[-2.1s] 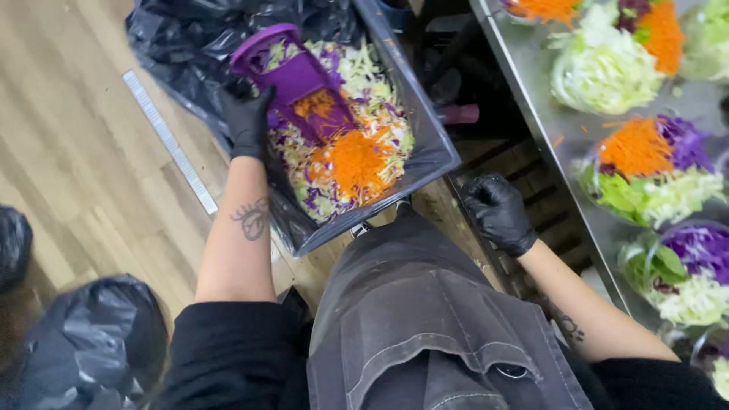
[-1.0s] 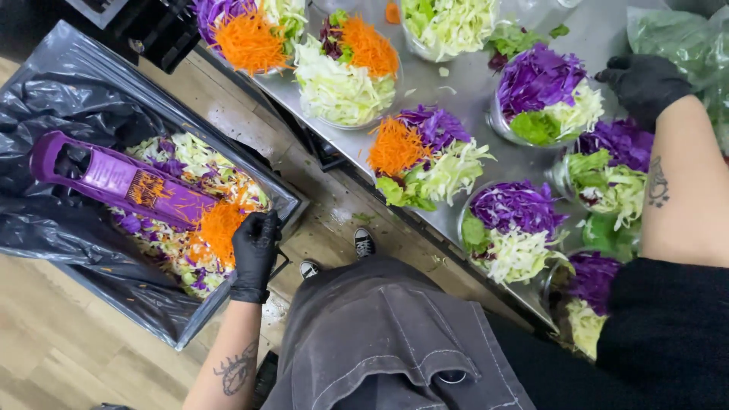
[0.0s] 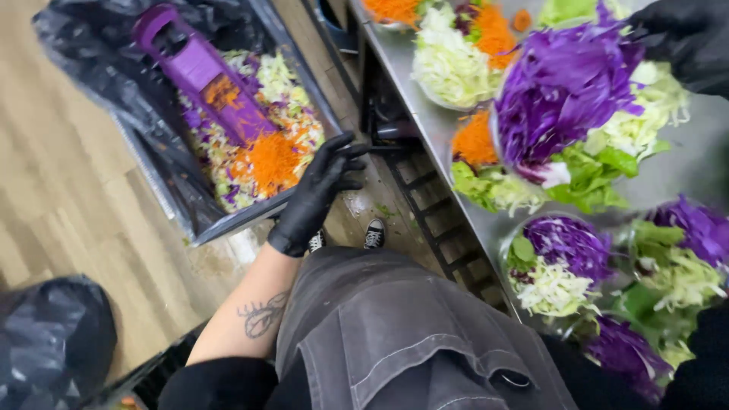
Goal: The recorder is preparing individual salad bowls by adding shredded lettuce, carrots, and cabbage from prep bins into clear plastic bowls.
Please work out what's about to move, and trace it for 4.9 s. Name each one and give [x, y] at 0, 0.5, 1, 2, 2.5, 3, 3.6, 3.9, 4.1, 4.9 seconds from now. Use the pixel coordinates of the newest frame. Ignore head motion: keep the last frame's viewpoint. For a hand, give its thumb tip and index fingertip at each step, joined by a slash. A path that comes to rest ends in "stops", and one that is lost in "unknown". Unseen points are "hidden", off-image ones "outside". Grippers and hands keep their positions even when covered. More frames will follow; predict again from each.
clear bowl of purple cabbage and lettuce: [583, 114] [269, 149] [167, 136] [229, 94] [243, 94] [238, 98] [231, 95] [234, 96] [232, 95] [214, 102]
handful of shredded carrot: hidden hidden [273, 154] [233, 125] [246, 125] [214, 115] [199, 121] [192, 118] [185, 116] [217, 130]
left hand: [342, 162]/[349, 138] [220, 187]/[228, 157] [123, 174]/[136, 149] [212, 130]/[190, 110] [232, 133]/[211, 115] [226, 137]/[207, 118] [213, 132]/[197, 114] [216, 133]/[203, 114] [213, 133]/[201, 115] [188, 138]/[182, 120]
right hand: [661, 49]/[639, 39] [277, 82]/[238, 80] [284, 163]/[270, 130] [243, 143]/[227, 117] [250, 128]/[241, 112] [215, 137]/[215, 99] [214, 137]/[193, 108] [204, 130]/[193, 110] [197, 126]/[189, 108] [283, 186]/[276, 167]

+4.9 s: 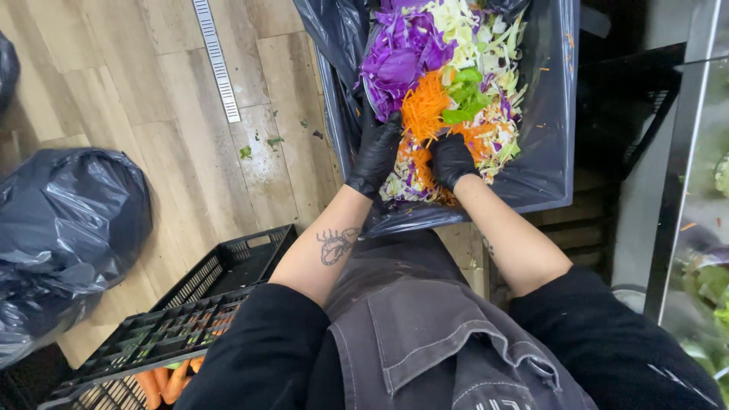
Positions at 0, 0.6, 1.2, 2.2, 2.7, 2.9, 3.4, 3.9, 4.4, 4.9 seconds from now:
clear bowl of purple cabbage and lettuce: [424, 68] [454, 72] [452, 69] [463, 76] [464, 75] [508, 83] outside outside outside outside
handful of shredded carrot: hidden [481, 132] [468, 110] [461, 109] [456, 109] [486, 119] outside outside outside outside
left hand: [399, 112]/[378, 78] [430, 111]/[398, 74] [424, 115]/[401, 84] [424, 116]/[416, 88] [418, 115]/[423, 91] [441, 111]/[453, 105] outside outside outside outside
right hand: [429, 163]/[427, 140] [472, 151]/[479, 136] [470, 141]/[483, 91] [563, 136]/[575, 131] [497, 160]/[500, 149] [539, 180]/[543, 169] outside outside outside outside

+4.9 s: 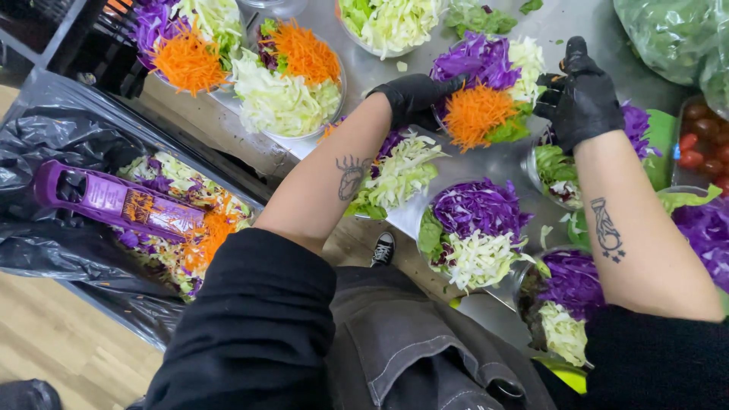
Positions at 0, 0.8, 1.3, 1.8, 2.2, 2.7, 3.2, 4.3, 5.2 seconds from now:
clear bowl of purple cabbage and lettuce: [487, 89] [438, 138] [438, 138] [438, 138] hidden hidden hidden hidden hidden
clear bowl of green lettuce: [390, 20] [390, 20] [413, 23] [289, 89] [212, 253] [219, 298] [213, 339] [243, 290] [240, 282]
handful of shredded carrot: [478, 115] [435, 156] [435, 156] [435, 156] hidden hidden hidden hidden hidden
handful of shredded carrot: hidden hidden hidden hidden hidden hidden [255, 268] [202, 254] [132, 307]
left hand: [464, 79]/[455, 111] [305, 161]/[302, 150] [201, 281]/[205, 275] [182, 294]/[179, 270] [146, 338]/[157, 295] [156, 357]/[180, 328] [143, 398]/[167, 363] [172, 331]/[193, 310] [163, 330]/[175, 296]
right hand: [578, 42]/[561, 61] outside [462, 47]/[452, 39] [241, 127]/[237, 117] [180, 258]/[182, 252] [216, 269]/[220, 263] [277, 263]/[248, 269] [208, 260]/[195, 247] [147, 318]/[120, 289]

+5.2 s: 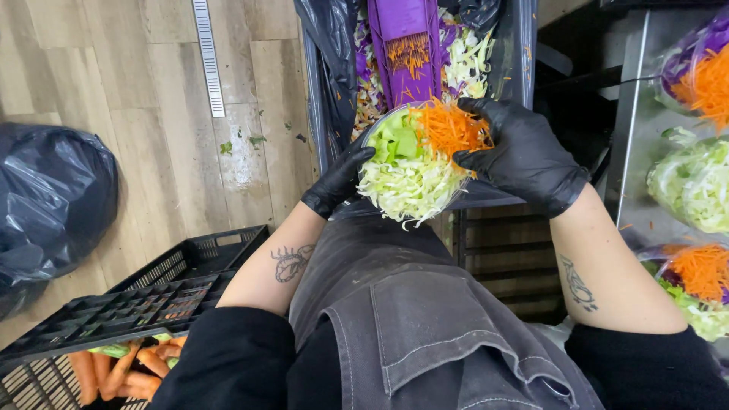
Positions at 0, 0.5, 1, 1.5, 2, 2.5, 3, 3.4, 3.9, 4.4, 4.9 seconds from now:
clear bowl of green lettuce: [416, 162] [412, 166] [412, 168] [411, 165] [383, 158] [310, 176] [317, 188] [327, 176] [386, 171] [411, 169] [354, 172]
handful of shredded carrot: [453, 129] [443, 137] [433, 127] [439, 136] [413, 129] [328, 142] [336, 155] [349, 143] [413, 140] hidden hidden
handful of shredded carrot: hidden hidden hidden hidden hidden hidden [446, 138] [470, 141] [479, 141] [442, 137] [382, 141]
left hand: [374, 151]/[386, 124] [369, 151]/[387, 138] [375, 151]/[392, 137] [369, 143]/[390, 140] [331, 144]/[353, 141] [246, 173]/[277, 161] [253, 184]/[283, 174] [268, 171]/[300, 162] [336, 157]/[357, 145] [363, 152]/[385, 144] [297, 166]/[314, 158]
right hand: [458, 156]/[464, 101] [452, 149]/[444, 116] [451, 154]/[432, 125] [457, 143]/[445, 118] [485, 121]/[484, 110] [438, 149]/[444, 121] [452, 148]/[450, 135] [478, 141]/[479, 128] [494, 153]/[486, 122] [463, 145]/[458, 123] [497, 132]/[499, 121]

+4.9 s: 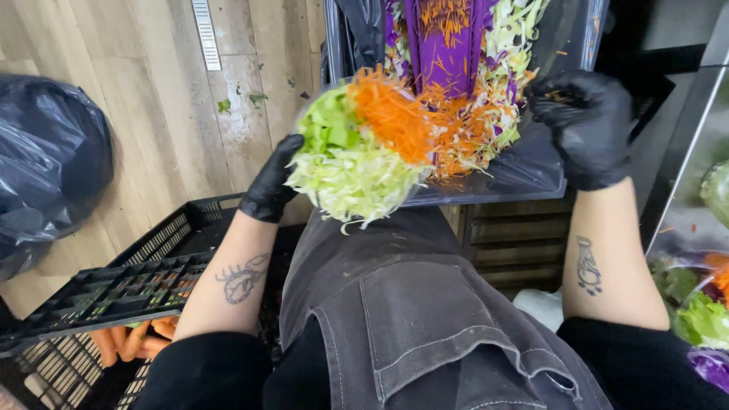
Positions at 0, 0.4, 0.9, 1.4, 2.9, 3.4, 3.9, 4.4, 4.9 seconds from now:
clear bowl of green lettuce: [360, 148] [312, 161] [312, 158] [320, 158] [351, 145] [419, 133] [430, 142] stops
handful of shredded carrot: [393, 114] [336, 123] [336, 120] [345, 122] [382, 109] [454, 100] hidden hidden hidden
handful of shredded carrot: hidden hidden hidden [427, 132] [539, 77] [520, 100] [472, 120] [471, 128] [474, 127]
left hand: [297, 142]/[315, 131] [240, 161]/[270, 141] [242, 157]/[274, 141] [252, 157]/[282, 144] [291, 134]/[321, 126] [364, 114]/[389, 110] [382, 117]/[409, 108] [386, 121]/[412, 112] [383, 117]/[409, 115]
right hand: [527, 108]/[531, 96] [440, 137]/[427, 128] [500, 115]/[494, 102] [426, 149]/[425, 122] [547, 84]/[534, 54] [514, 121]/[515, 83] [492, 141]/[481, 110] [488, 160]/[464, 140] [506, 128]/[498, 104]

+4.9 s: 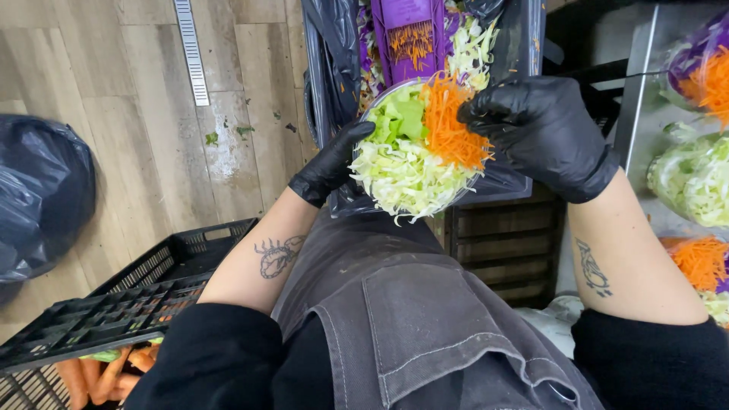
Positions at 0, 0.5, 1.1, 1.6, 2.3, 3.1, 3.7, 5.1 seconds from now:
clear bowl of green lettuce: [419, 148] [300, 140] [290, 158] [334, 146] [351, 147] [369, 150] [382, 152] [288, 135]
handful of shredded carrot: [456, 123] [318, 108] [306, 125] [358, 113] [376, 117] [398, 122] [411, 126] [301, 101]
pinch of shredded carrot: hidden hidden [428, 148] [486, 128] [521, 129] [531, 115] [508, 117] hidden
left hand: [371, 125]/[395, 124] [233, 141]/[266, 127] [221, 160]/[258, 143] [269, 137]/[297, 131] [293, 136]/[323, 130] [312, 136]/[340, 133] [327, 135]/[353, 133] [217, 143]/[255, 120]
right hand: [484, 123]/[475, 100] [477, 134]/[474, 125] [427, 147]/[431, 140] [491, 131]/[492, 109] [528, 119]/[534, 76] [540, 104]/[541, 69] [530, 106]/[522, 88] [465, 140]/[464, 123]

